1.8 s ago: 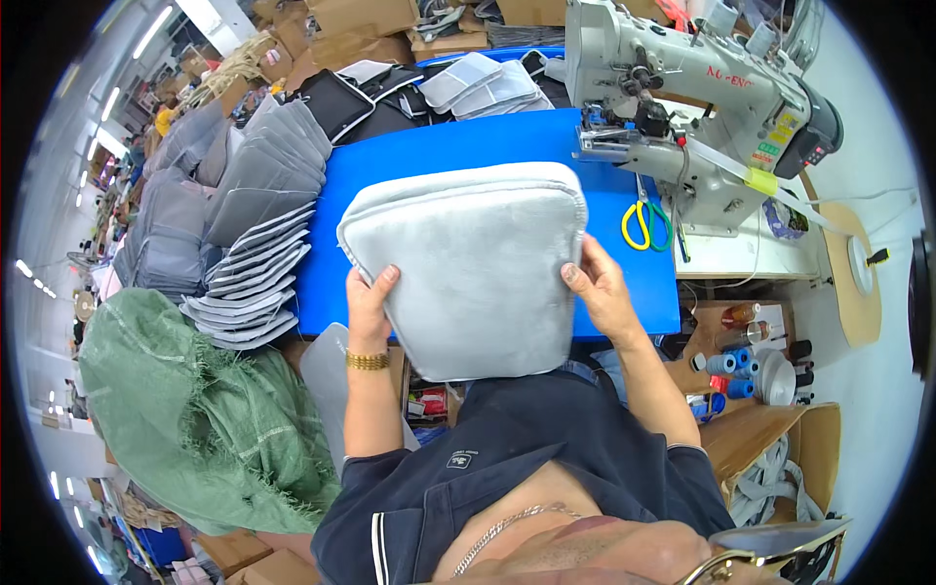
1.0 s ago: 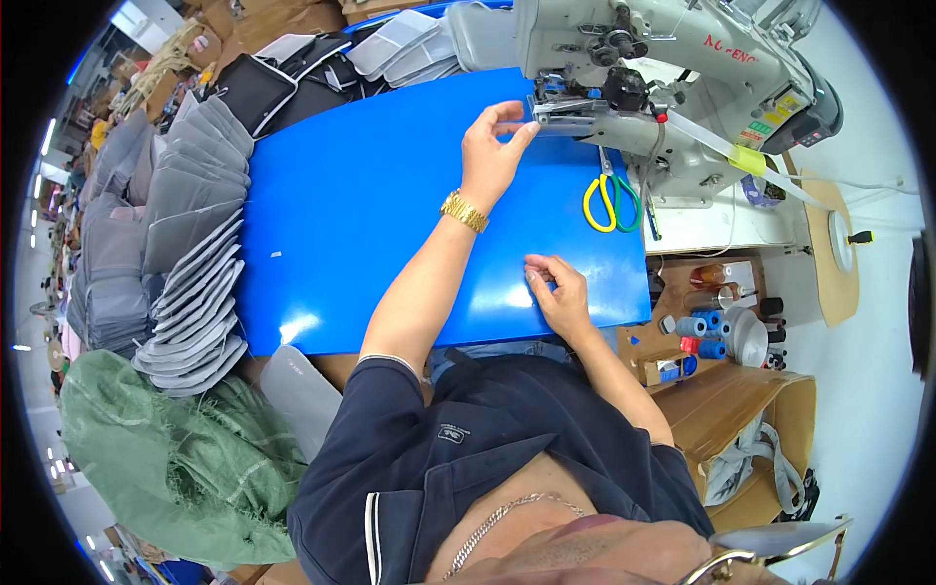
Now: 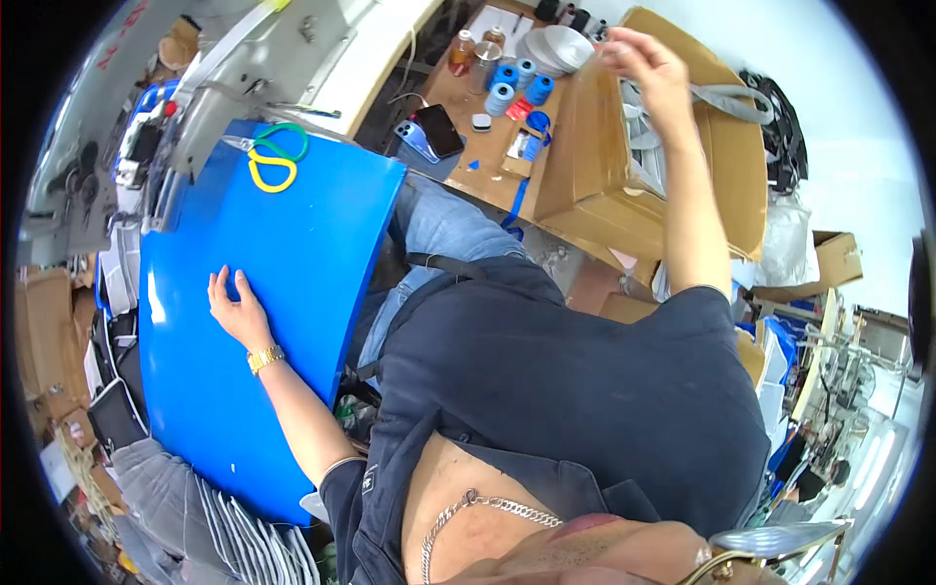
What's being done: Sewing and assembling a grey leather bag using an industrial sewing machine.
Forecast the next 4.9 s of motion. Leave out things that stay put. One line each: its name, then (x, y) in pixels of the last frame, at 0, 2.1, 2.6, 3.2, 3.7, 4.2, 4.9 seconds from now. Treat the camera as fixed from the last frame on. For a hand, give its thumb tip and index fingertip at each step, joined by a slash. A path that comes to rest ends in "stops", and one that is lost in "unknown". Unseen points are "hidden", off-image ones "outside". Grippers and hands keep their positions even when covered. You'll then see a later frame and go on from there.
flat grey bag panel with pocket: hidden (244, 341) (237, 318) (211, 402) stops
grey zippered gusset loop: hidden (676, 75) (765, 101) (240, 126) (368, 246) (330, 315) (294, 380)
left hand: (240, 272)/(227, 267) (246, 424)/(240, 406) (256, 366)/(243, 356) (204, 303)/(135, 333) (315, 356)/(333, 328) (210, 435)/(219, 394) (280, 472)/(270, 471)
right hand: (616, 48)/(610, 33) (721, 14)/(712, 9) unknown

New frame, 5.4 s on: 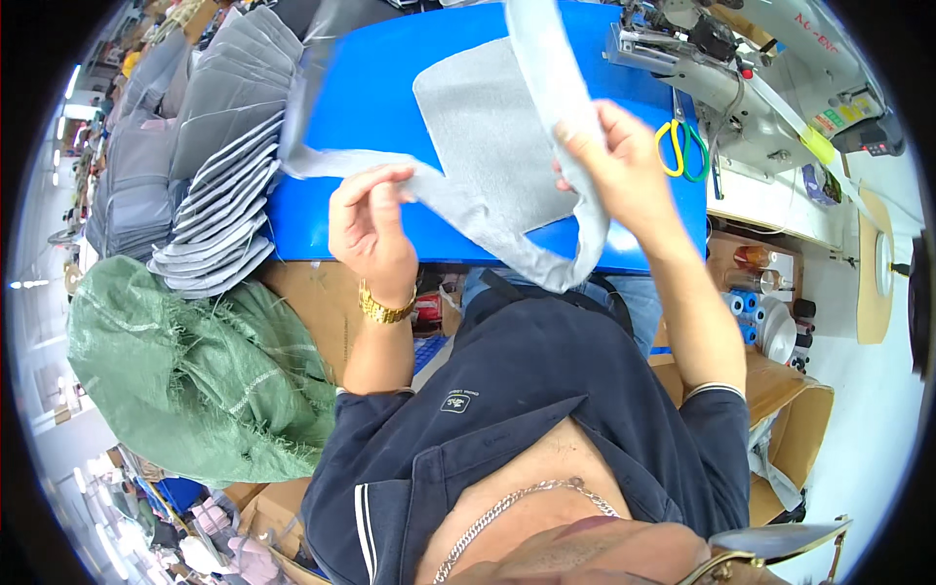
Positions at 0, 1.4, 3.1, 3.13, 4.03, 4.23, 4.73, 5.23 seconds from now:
flat grey bag panel with pocket: (490, 135) (522, 137) (541, 142) (541, 143) (549, 136) (577, 116) (599, 105) (585, 102)
grey zippered gusset loop: (497, 219) (569, 144) (581, 152) (581, 153) (589, 142) (616, 114) (629, 100) (618, 110)
left hand: (383, 177)/(387, 163) (562, 80)/(555, 76) (566, 82)/(559, 76) (565, 82)/(558, 75) (563, 67)/(563, 65) (592, 41)/(594, 38) (597, 30)/(601, 23) (575, 12)/outside
right hand: (562, 134)/(563, 126) (570, 111)/(578, 117) (585, 136)/(594, 146) (585, 137)/(593, 146) (598, 125)/(610, 138) (626, 95)/(641, 112) (641, 81)/(655, 97) (635, 63)/(638, 77)

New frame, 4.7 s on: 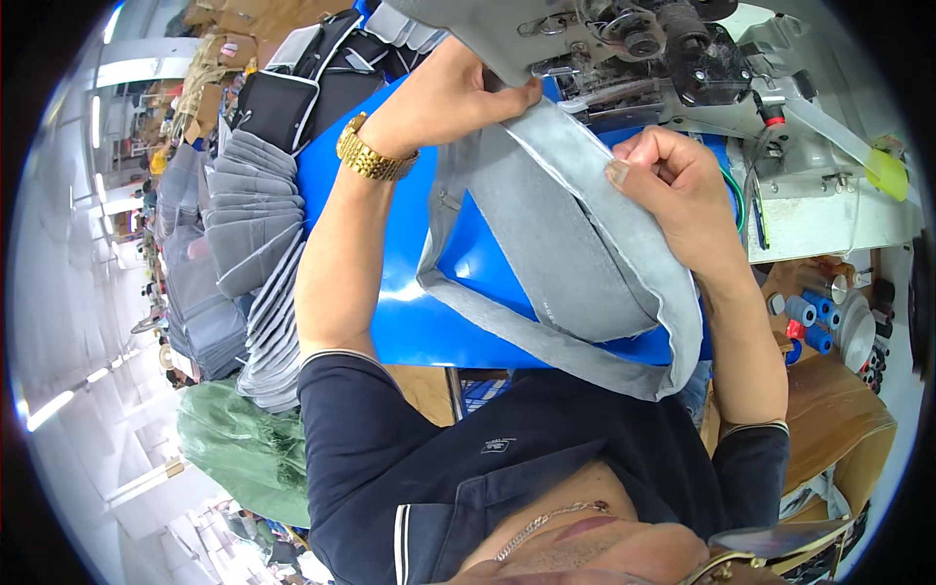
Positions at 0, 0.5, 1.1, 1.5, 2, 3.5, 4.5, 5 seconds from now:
flat grey bag panel with pocket: (553, 241) (546, 219) (592, 216) (597, 229) (596, 192) (509, 117) (551, 250) (601, 259)
grey zippered gusset loop: (600, 205) (598, 204) (545, 235) (553, 242) (566, 222) (544, 220) (556, 211) (549, 241)
left hand: (533, 102)/(538, 79) (510, 61)/(518, 33) (577, 185)/(570, 161) (574, 217)/(587, 175) (576, 195)/(590, 133) (573, 180)/(585, 146) (569, 172)/(590, 125) (571, 178)/(579, 134)
right hand: (611, 167)/(637, 185) (598, 139)/(609, 155) (600, 195)/(598, 156) (595, 191)/(584, 145) (593, 152)/(577, 122) (550, 174)/(565, 190) (572, 144)/(583, 169) (587, 162)/(620, 177)

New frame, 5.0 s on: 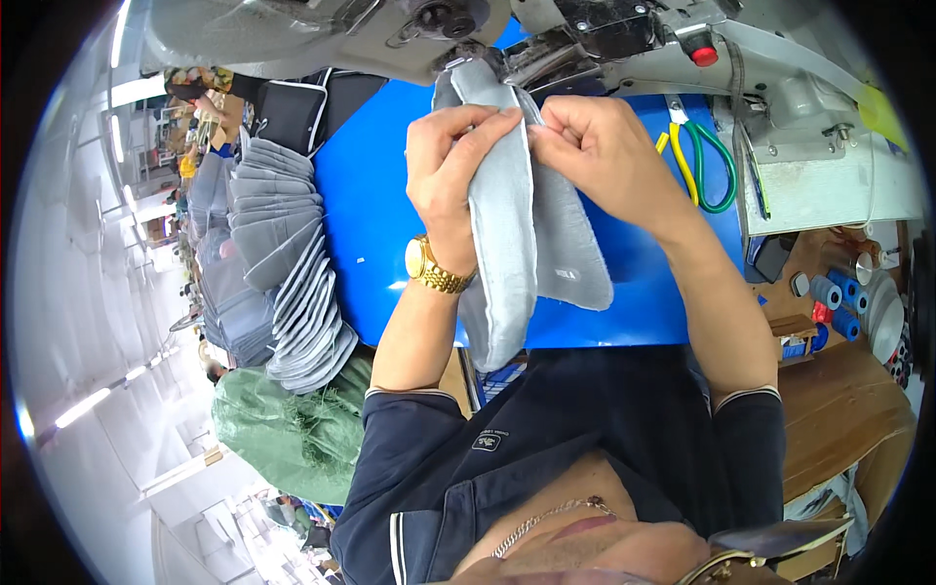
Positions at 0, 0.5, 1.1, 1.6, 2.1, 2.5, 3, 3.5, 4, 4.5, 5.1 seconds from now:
flat grey bag panel with pocket: (559, 234) (559, 219) (461, 175) (437, 119) (433, 126) (474, 288) (579, 284) (590, 281) (576, 251) (562, 233) (460, 120)
grey zippered gusset loop: (503, 219) (521, 222) (521, 206) (518, 186) (507, 188) (513, 221) (518, 233) (525, 224) (530, 221) (520, 183) (518, 175)
left hand: (522, 157)/(515, 113) (546, 207)/(533, 159) (555, 256)/(549, 214) (518, 181)/(531, 127) (527, 181)/(523, 136) (514, 149)/(520, 100) (525, 163)/(517, 107) (528, 173)/(532, 122) (549, 277)/(557, 239) (521, 179)/(528, 136) (509, 186)/(523, 142)
right hand: (535, 139)/(577, 150) (556, 209)/(601, 224) (549, 227)/(570, 239) (528, 145)/(542, 165) (504, 146)/(518, 157) (514, 126)/(528, 151) (526, 160)/(565, 175) (549, 185)/(597, 196) (577, 280)/(611, 289) (551, 177)/(591, 193) (550, 199)/(592, 211)

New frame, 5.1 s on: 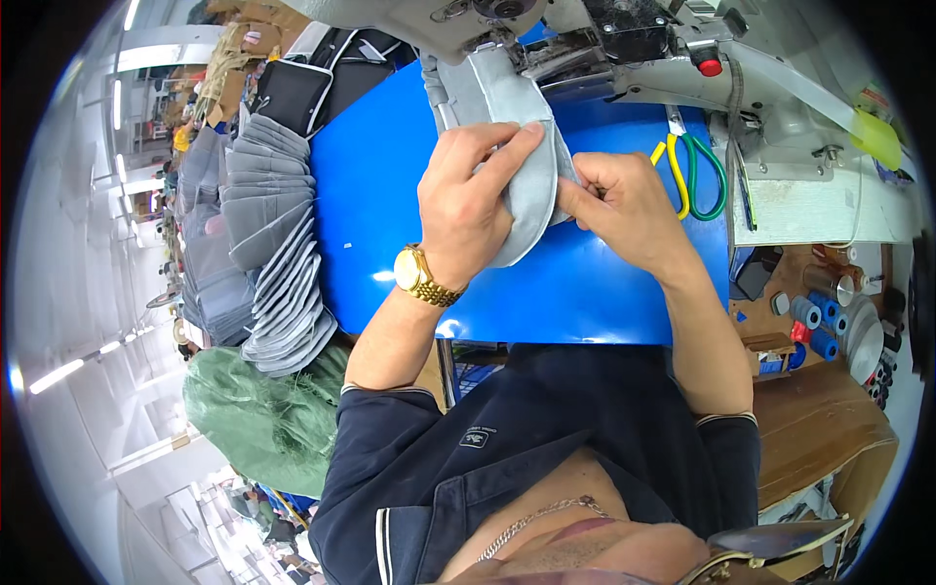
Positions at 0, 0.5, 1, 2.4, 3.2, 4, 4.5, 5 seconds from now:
flat grey bag panel with pocket: (475, 105) (447, 70) (460, 101) (414, 98) (427, 103) (440, 86) (434, 131) (438, 127)
grey zippered gusset loop: (526, 161) (517, 136) (513, 130) (433, 26) (448, 29) (463, 28) (467, 75) (469, 76)
left hand: (514, 173)/(534, 131) (487, 117)/(524, 89) (496, 172)/(501, 169) (553, 133)/(480, 71) (569, 115)/(518, 79) (505, 106)/(509, 59) (486, 162)/(496, 127) (501, 139)/(501, 120)
right hand: (553, 189)/(590, 206) (539, 123)/(562, 149) (523, 162)/(536, 169) unknown

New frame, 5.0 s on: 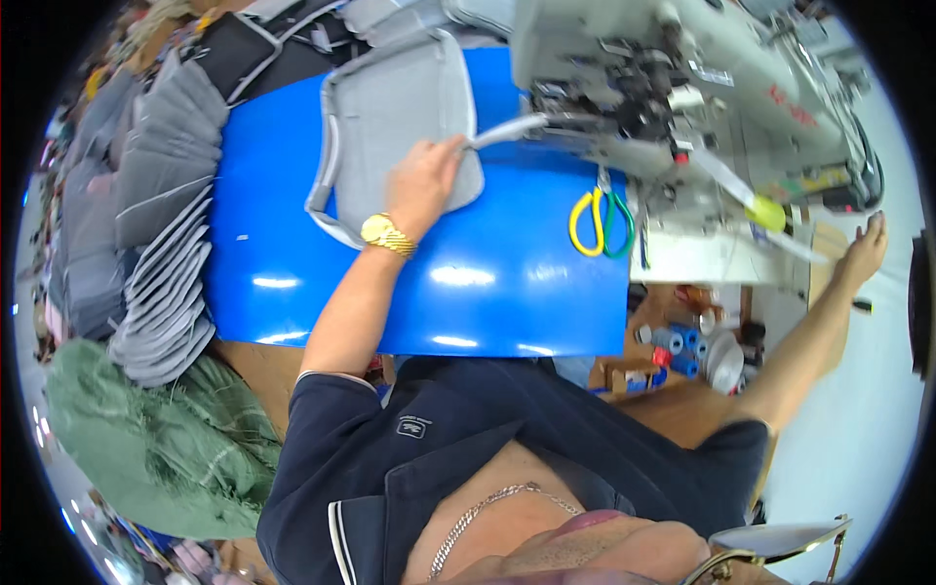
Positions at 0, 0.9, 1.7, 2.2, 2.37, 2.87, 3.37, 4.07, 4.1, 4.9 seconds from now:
flat grey bag panel with pocket: (398, 132) (396, 128) (396, 136) (406, 142) (405, 148) (399, 134) (411, 124) (414, 171) (414, 174) (392, 305)
grey zippered gusset loop: (453, 95) (455, 100) (456, 99) (466, 117) (464, 118) (461, 108) (469, 89) (482, 179) (481, 184) (407, 307)
light grey binding tape strip: (506, 130) (506, 131) (506, 131) (505, 148) (520, 158) (519, 228) (516, 192) (469, 315) (459, 320) (534, 298)
left hand: (459, 160)/(463, 143) (453, 161)/(459, 144) (455, 162)/(468, 140) (443, 193)/(470, 171) (441, 193)/(459, 164) (453, 177)/(463, 152) (475, 145)/(481, 126) (450, 246)/(459, 229) (441, 259)/(450, 241) (320, 323)/(310, 319)
right hand: (877, 219)/(873, 210) (670, 187)/(675, 178) (558, 287)/(560, 283) (527, 187)/(529, 157) (496, 185)/(492, 166) (819, 249)/(833, 233) (871, 202)/(857, 190) (716, 254)/(708, 234) (628, 260)/(615, 240) (661, 317)/(667, 325)

